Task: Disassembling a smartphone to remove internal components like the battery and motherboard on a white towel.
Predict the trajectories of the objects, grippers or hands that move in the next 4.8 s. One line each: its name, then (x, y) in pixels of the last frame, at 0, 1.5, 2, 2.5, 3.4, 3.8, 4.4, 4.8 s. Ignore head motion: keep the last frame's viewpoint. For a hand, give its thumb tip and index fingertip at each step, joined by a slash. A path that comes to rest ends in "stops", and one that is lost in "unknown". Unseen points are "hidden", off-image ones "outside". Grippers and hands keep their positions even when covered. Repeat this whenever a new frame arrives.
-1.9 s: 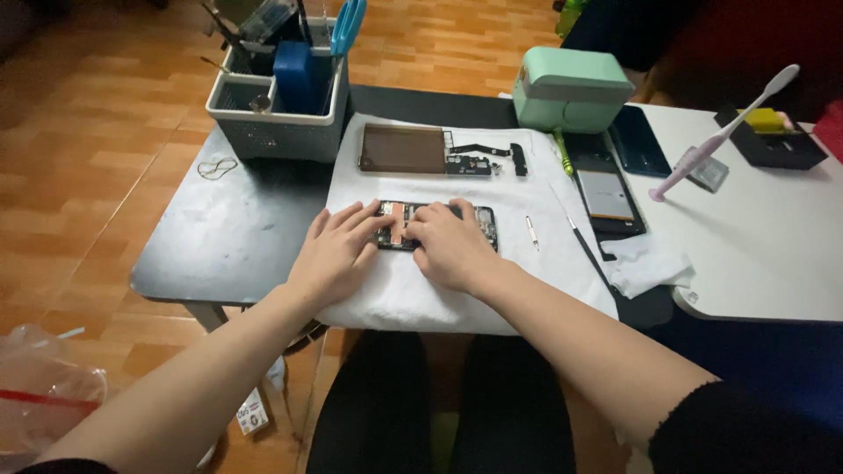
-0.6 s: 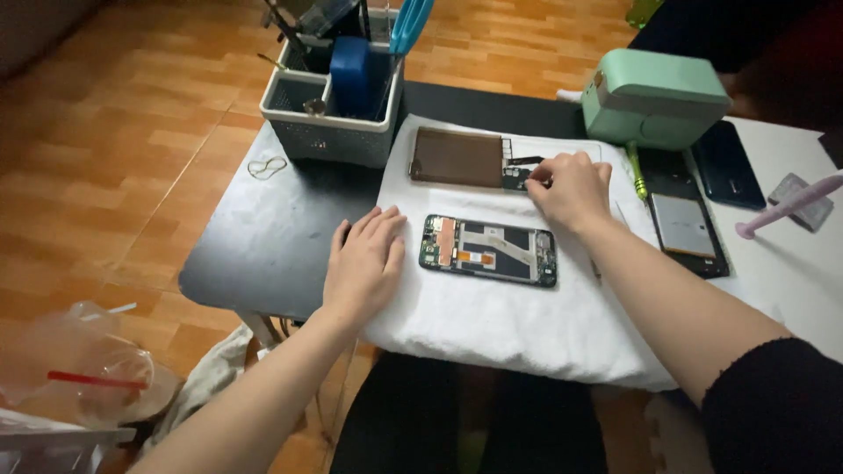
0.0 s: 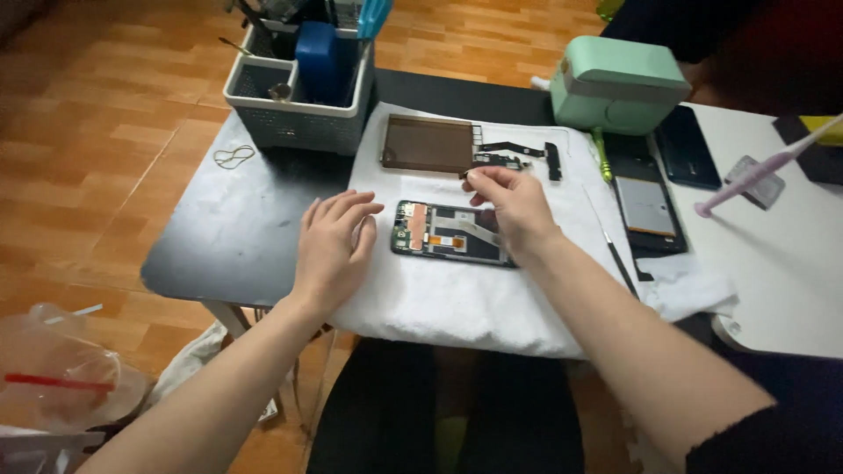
white cleaning wipe: (685, 286) (704, 286) (622, 300) (611, 315) (612, 325) (617, 329) (733, 282) (718, 372)
small black camera module: (464, 175) (591, 271) (581, 289) hidden hidden hidden (562, 275) (408, 213)
left hand: (370, 220)/(381, 208) (589, 272)/(576, 267) (582, 289)/(575, 287) (574, 282)/(564, 287) (564, 282)/(560, 288) (562, 282)/(560, 289) (560, 271)/(557, 275) (401, 215)/(407, 212)
right hand: (468, 177)/(466, 175) (655, 279)/(676, 281) (601, 293)/(610, 299) (583, 294)/(585, 287) (569, 297)/(580, 294) (566, 299)/(577, 296) (764, 229)/(774, 227) (608, 242)/(612, 225)

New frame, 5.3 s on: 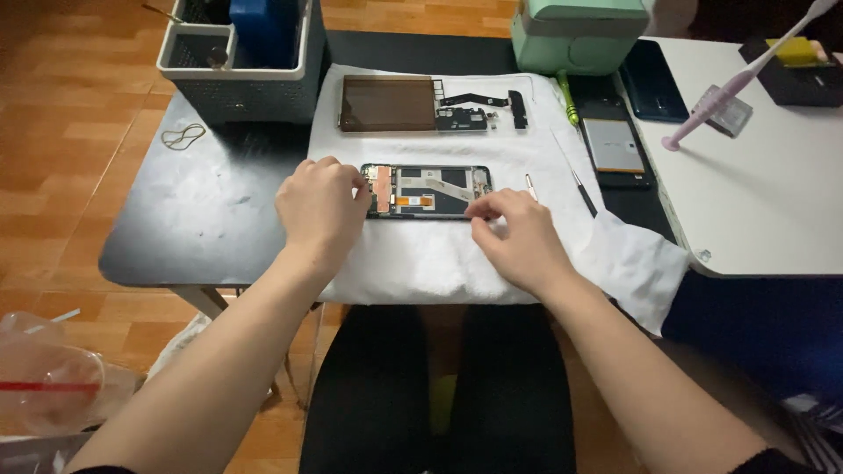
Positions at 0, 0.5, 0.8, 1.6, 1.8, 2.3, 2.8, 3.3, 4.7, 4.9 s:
white cleaning wipe: (637, 267) (637, 267) (637, 267) (637, 267) (637, 267) (637, 267) (637, 267) (637, 267) (637, 267) (678, 292)
small black camera module: (491, 115) (491, 115) (491, 115) (491, 115) (491, 115) (491, 115) (491, 115) (489, 113) (541, 216) (538, 222)
left hand: (357, 189)/(357, 190) (372, 198)/(363, 196) (380, 229)/(360, 187) (349, 217)/(353, 189) (350, 217)/(355, 188) (365, 215)/(375, 188) (363, 212)/(371, 190) (363, 212)/(372, 192) (539, 224)/(535, 220) (535, 231)/(532, 229)
right hand: (472, 220)/(468, 215) (430, 216)/(421, 207) (395, 211)/(374, 195) (373, 193)/(371, 195) (378, 194)/(372, 197) (483, 133)/(475, 126) (502, 114)/(495, 110) (498, 116)/(495, 112) (634, 203)/(633, 192) (635, 223)/(640, 216)

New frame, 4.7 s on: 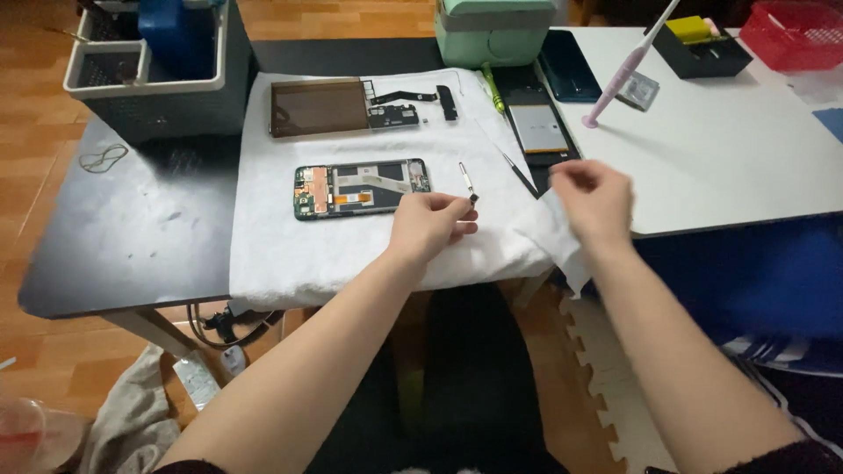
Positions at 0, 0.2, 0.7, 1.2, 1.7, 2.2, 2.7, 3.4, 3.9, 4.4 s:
white cleaning wipe: (553, 237) (559, 237) (554, 236) (496, 279) (497, 278) (501, 282) stops
small black camera module: (473, 199) (471, 205) (467, 213) (466, 211) (465, 216) stops
left hand: (470, 206)/(469, 204) (467, 213)/(468, 213) (462, 222)/(465, 222) stops
right hand: (557, 179)/(555, 168) (563, 198)/(569, 192) (565, 178)/(574, 181) (471, 216)/(477, 201) (469, 217)/(471, 210) (473, 219)/(471, 208) (472, 220)/(469, 213) (476, 225)/(477, 209) (473, 223)/(476, 213) (475, 223)/(476, 216)

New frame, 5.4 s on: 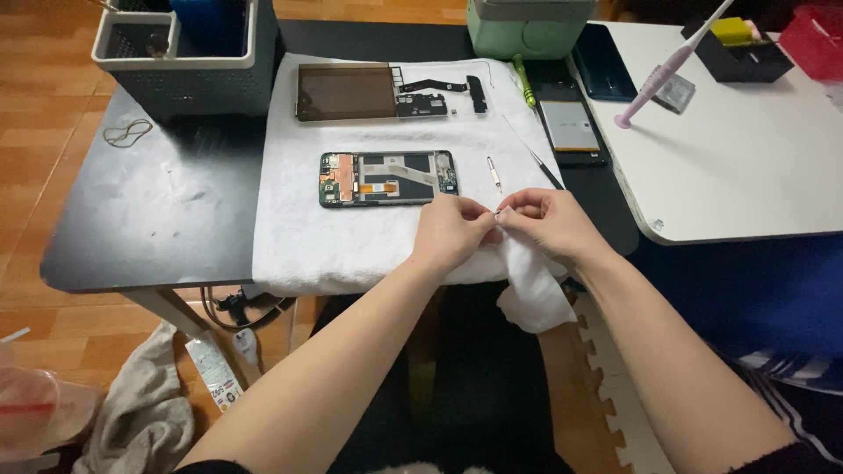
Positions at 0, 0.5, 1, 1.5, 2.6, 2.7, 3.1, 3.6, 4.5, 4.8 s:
white cleaning wipe: (533, 283) (538, 265) (644, 158) (609, 212) (601, 189) stops
small black camera module: (498, 215) (500, 214) (496, 200) (480, 188) (326, 177) (334, 181) (344, 182) (329, 189) (327, 183) hidden
left hand: (491, 220)/(494, 221) (494, 221)/(495, 219) (486, 203)/(493, 212) (473, 190)/(478, 199) (313, 185)/(324, 189) (321, 184)/(328, 192) (338, 180)/(347, 183) (344, 200)/(319, 192) (320, 201)/(319, 181) (332, 228)/(333, 200)
right hand: (500, 221)/(500, 212) (548, 196)/(540, 188) (681, 94)/(670, 78) (616, 203)/(611, 180) (407, 195)/(384, 186) (402, 202)/(382, 198) (407, 213)/(391, 218) stops

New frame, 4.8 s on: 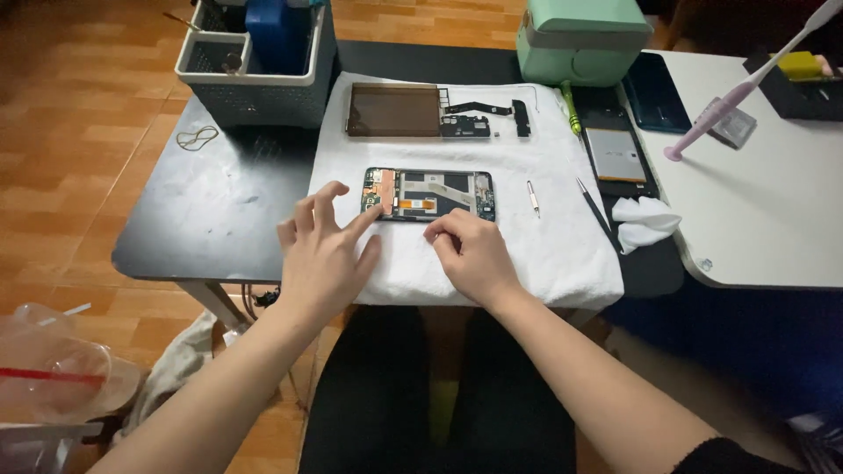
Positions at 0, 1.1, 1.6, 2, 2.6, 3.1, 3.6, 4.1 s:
left hand: (370, 240)/(374, 213) (368, 241)/(380, 211) (375, 237)/(384, 205) (378, 237)/(381, 207) (366, 191)/(368, 161) (389, 190)/(399, 182) (383, 192)/(391, 169) (380, 186)/(387, 177)
right hand: (443, 232)/(428, 239) (441, 233)/(426, 242) (448, 227)/(430, 222) (490, 177)/(485, 168) (503, 130)/(500, 126) (497, 128)/(501, 131) (487, 111)/(486, 109) (446, 157)/(441, 149)

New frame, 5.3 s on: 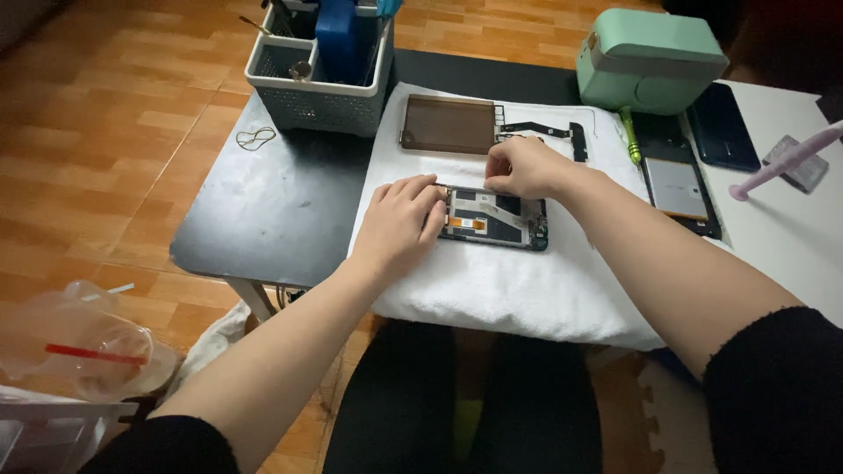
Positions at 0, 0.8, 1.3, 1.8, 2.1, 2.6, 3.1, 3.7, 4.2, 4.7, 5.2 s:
black flex ribbon cable: (535, 126) (529, 126) (499, 179) (486, 205) (484, 209) (481, 207) (482, 208) (491, 209) stops
left hand: (443, 203)/(444, 202) (441, 204)/(446, 201) (428, 209)/(420, 165) (440, 198)/(400, 148) (448, 189)/(396, 147) (453, 192)/(395, 146) (451, 191)/(424, 142) (454, 190)/(421, 143) (456, 189)/(428, 148) stops
right hand: (487, 186)/(487, 181) (562, 131)/(563, 129) (537, 202)/(533, 195) (523, 227)/(519, 220) (521, 226)/(518, 217) (518, 218)/(517, 209) (518, 215)/(517, 204) (541, 214)/(538, 207) (534, 226)/(545, 226) (538, 221)/(541, 223) (533, 229)/(542, 227)

